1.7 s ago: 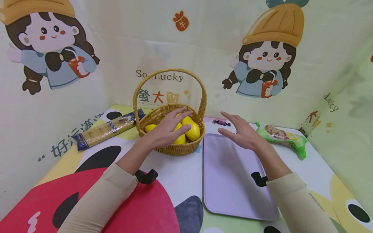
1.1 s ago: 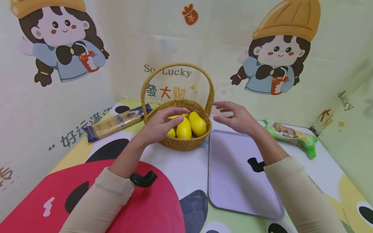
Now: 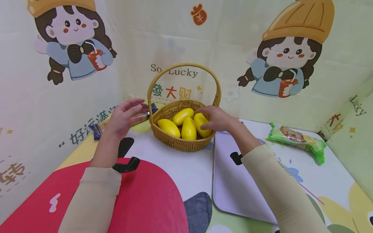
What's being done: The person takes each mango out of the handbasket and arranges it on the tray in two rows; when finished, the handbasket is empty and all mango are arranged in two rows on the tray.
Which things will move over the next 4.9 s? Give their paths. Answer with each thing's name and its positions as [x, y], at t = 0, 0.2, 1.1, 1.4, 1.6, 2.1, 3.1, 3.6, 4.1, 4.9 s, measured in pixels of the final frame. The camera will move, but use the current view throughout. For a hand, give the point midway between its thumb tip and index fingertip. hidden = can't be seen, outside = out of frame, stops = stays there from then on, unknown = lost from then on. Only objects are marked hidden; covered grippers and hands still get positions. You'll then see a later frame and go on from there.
yellow mango: [202, 126] [202, 126] [200, 125] [200, 122] [200, 119] [203, 113] [226, 120] [233, 133] [230, 142] [229, 144]
left hand: [142, 103] [146, 109] [152, 118] [152, 118] unknown
right hand: [198, 121] [197, 122] [198, 128] [198, 126] [198, 123] [201, 116] [224, 122] [231, 134] [227, 142] [229, 142]

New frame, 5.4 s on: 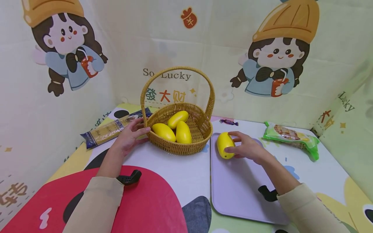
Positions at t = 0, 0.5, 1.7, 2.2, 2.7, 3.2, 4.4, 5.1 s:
yellow mango: [183, 133] [183, 133] [183, 133] [183, 133] [183, 133] [183, 133] [186, 131] [193, 123]
right hand: [226, 143] [228, 131] [195, 116] [184, 119] [181, 125] [180, 129] [180, 127] [187, 116]

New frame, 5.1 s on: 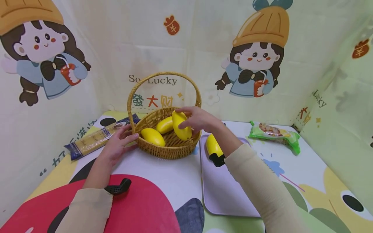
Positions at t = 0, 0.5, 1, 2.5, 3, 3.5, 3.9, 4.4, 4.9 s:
yellow mango: [182, 126] [193, 122] [209, 120] [245, 140] [246, 148] [244, 148] [243, 148] stops
right hand: [176, 119] [187, 117] [204, 116] [241, 136] [241, 145] [238, 145] [237, 146] [236, 144] [233, 134]

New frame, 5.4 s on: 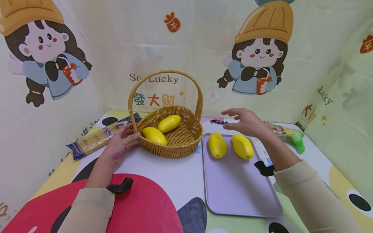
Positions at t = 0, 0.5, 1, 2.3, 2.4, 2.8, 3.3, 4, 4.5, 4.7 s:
right hand: [223, 121] [208, 114] [188, 114] [171, 115] [171, 117] [170, 123] [168, 125] [168, 124] [170, 119] [171, 117]

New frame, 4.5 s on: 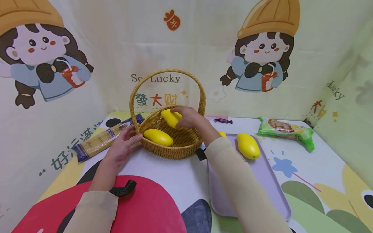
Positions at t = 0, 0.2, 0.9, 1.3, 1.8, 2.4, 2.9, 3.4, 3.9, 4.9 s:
yellow mango: [173, 119] [173, 118] [184, 116] [194, 122] [213, 133] [229, 164] [230, 180] [227, 185] stops
right hand: [172, 119] [173, 117] [184, 116] [194, 121] [215, 133] [229, 167] [229, 185] [221, 184] [218, 186] [215, 162]

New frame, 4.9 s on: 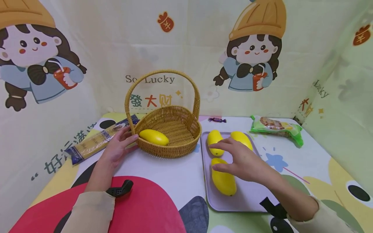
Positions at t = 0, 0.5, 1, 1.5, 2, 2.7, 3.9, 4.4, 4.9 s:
yellow mango: [154, 137] [154, 137] [154, 137] [154, 137] [154, 137] [156, 139] [169, 126] [188, 123] [210, 126]
right hand: [211, 159] [193, 133] [173, 120] [156, 124] [149, 126] [150, 142] [162, 125] [182, 123] [205, 126]

